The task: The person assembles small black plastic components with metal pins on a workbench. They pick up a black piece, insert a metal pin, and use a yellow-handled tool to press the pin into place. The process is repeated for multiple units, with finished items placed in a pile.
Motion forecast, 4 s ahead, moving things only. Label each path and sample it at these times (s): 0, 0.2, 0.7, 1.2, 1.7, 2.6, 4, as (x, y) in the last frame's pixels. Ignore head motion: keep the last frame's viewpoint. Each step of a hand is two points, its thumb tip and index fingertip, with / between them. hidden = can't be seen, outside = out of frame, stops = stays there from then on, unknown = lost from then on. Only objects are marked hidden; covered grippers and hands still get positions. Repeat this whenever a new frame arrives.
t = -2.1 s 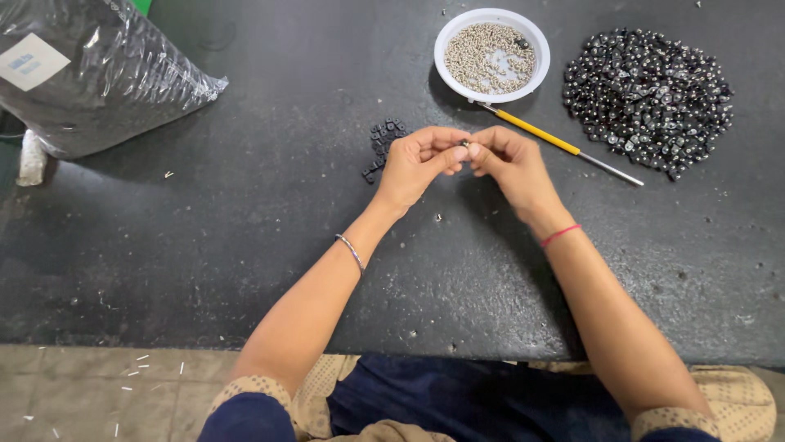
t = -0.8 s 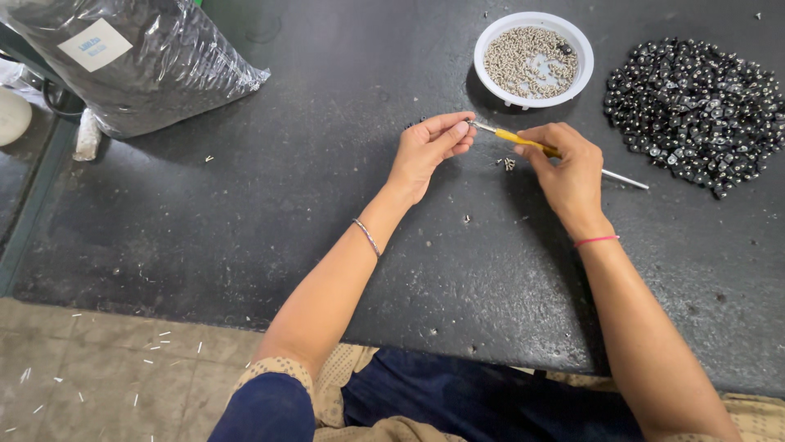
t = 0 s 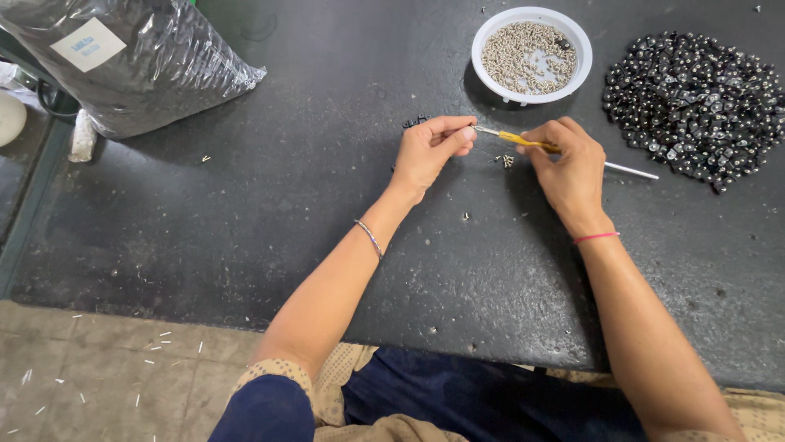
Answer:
yellow-handled screwdriver: (562, 151) (597, 179) (602, 212) (555, 268) (534, 277) (538, 288) (497, 260)
small black plastic piece: (473, 126) (500, 148) (511, 181) (462, 224) (443, 231) (444, 247) (419, 214)
left hand: (475, 130)/(480, 117) (505, 154)/(508, 140) (518, 180)/(520, 165) (461, 230)/(466, 213) (443, 236)/(449, 218) (448, 250)/(454, 232) (424, 214)/(430, 197)
right hand: (528, 150)/(531, 139) (560, 167)/(557, 160) (567, 190)/(565, 186) (525, 232)/(523, 231) (503, 245)/(509, 244) (513, 249)/(514, 251) (474, 224)/(480, 223)

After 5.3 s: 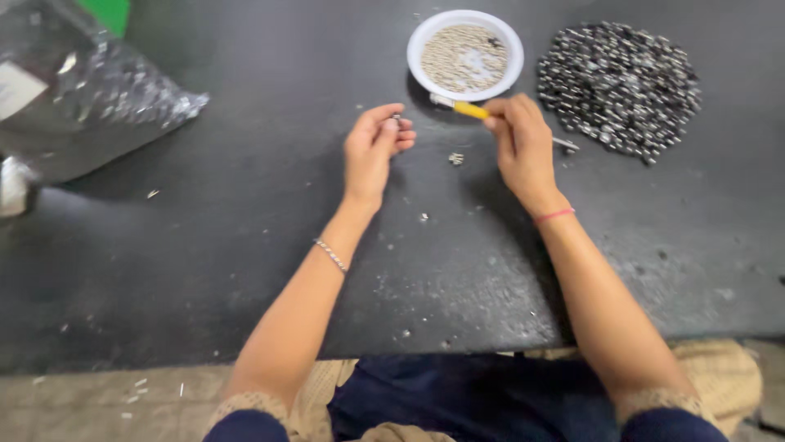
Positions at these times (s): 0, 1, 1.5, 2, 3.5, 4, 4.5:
yellow-handled screwdriver: (504, 122) (561, 144) stops
small black plastic piece: (396, 118) outside (577, 18) (629, 31) hidden hidden hidden
left hand: (397, 107)/(407, 93) outside (582, 16)/outside (600, 40)/(584, 9) unknown
right hand: (489, 113)/(488, 107) (678, 9)/(692, 12) (703, 2)/outside (649, 26)/(648, 16) outside outside outside

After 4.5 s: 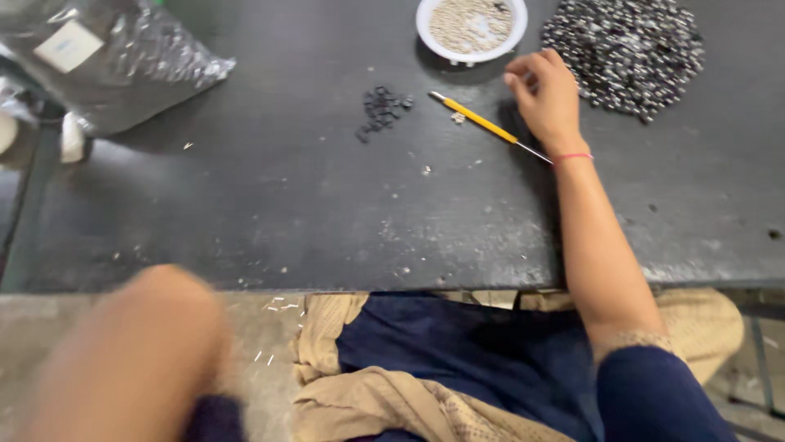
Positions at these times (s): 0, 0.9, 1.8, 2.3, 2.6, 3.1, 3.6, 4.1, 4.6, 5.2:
yellow-handled screwdriver: (499, 131) (510, 58) (487, 137) stops
right hand: (505, 76)/(507, 69) (439, 10)/(438, 0) (419, 130)/(416, 122) (425, 129)/(424, 125) (419, 127)/(418, 125) (402, 123)/(402, 119) (404, 127)/(406, 122) (407, 130)/(406, 125) (420, 123)/(418, 117) (411, 131)/(410, 126)

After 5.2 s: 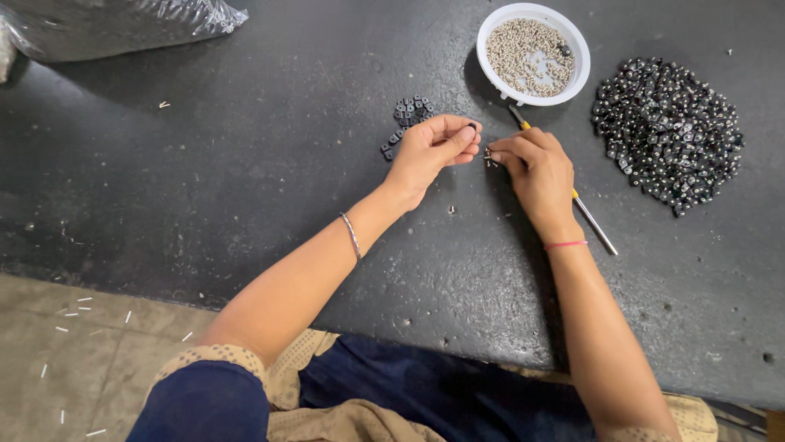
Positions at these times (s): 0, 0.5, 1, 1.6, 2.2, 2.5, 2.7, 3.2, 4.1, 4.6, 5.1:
yellow-handled screwdriver: (565, 180) (565, 180) (565, 180) (565, 180) (565, 180) (565, 180) (565, 180) (565, 180) (559, 184) (547, 161) (552, 161)
small black plastic piece: (472, 125) (474, 139) (478, 137) (485, 144) (482, 149) (484, 156) (484, 161) (482, 166) (471, 139) (456, 122) (459, 128)
left hand: (469, 132)/(476, 130) (474, 143)/(476, 143) (473, 142)/(479, 137) (479, 151)/(477, 146) (479, 157)/(476, 153) (480, 163)/(475, 160) (480, 166)/(473, 164) (481, 173)/(472, 171) (466, 145)/(471, 136) (451, 128)/(460, 119) (451, 131)/(460, 123)
right hand: (496, 155)/(496, 147) (503, 150)/(505, 147) (508, 143)/(511, 139) (495, 146)/(499, 143) (490, 152)/(497, 147) (494, 157)/(490, 146) (495, 160)/(489, 154) (494, 165)/(491, 163) (531, 161)/(545, 157) (512, 147)/(517, 136) (506, 156)/(514, 142)

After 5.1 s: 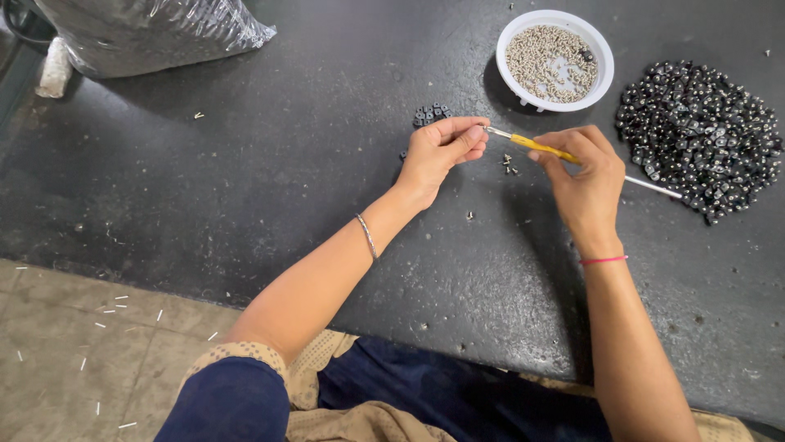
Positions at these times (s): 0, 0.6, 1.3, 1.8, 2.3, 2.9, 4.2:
yellow-handled screwdriver: (581, 162) (582, 162) (564, 170) stops
right hand: (534, 155)/(542, 140) (538, 156)/(541, 145) (538, 155)/(535, 155) (534, 156)/(534, 155) (531, 162)/(540, 154) (535, 161)/(543, 156) (534, 157)/(532, 156)

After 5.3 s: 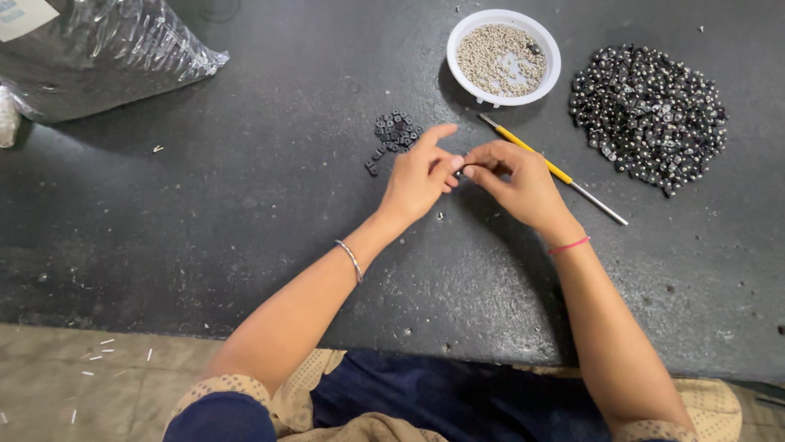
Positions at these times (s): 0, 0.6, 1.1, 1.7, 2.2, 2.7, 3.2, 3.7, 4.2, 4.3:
small black plastic piece: (460, 171) (491, 150) hidden hidden hidden hidden hidden hidden hidden hidden
small black plastic piece: hidden hidden hidden hidden hidden (382, 121) (447, 153) (452, 160) stops
left hand: (457, 159)/(454, 128) (351, 90)/(348, 75) (361, 95)/(359, 85) (371, 121)/(371, 119) (381, 129)/(382, 128) (380, 122)/(377, 121) (442, 158)/(443, 149) (444, 166)/(447, 157) stops
right hand: (470, 171)/(470, 163) (501, 151)/(504, 145) (628, 111)/(636, 101) (543, 130)/(542, 126) (525, 137)/(525, 134) (487, 163)/(486, 153) (475, 177)/(473, 165) (481, 163)/(481, 160) (465, 164)/(471, 159) (463, 163)/(470, 158)

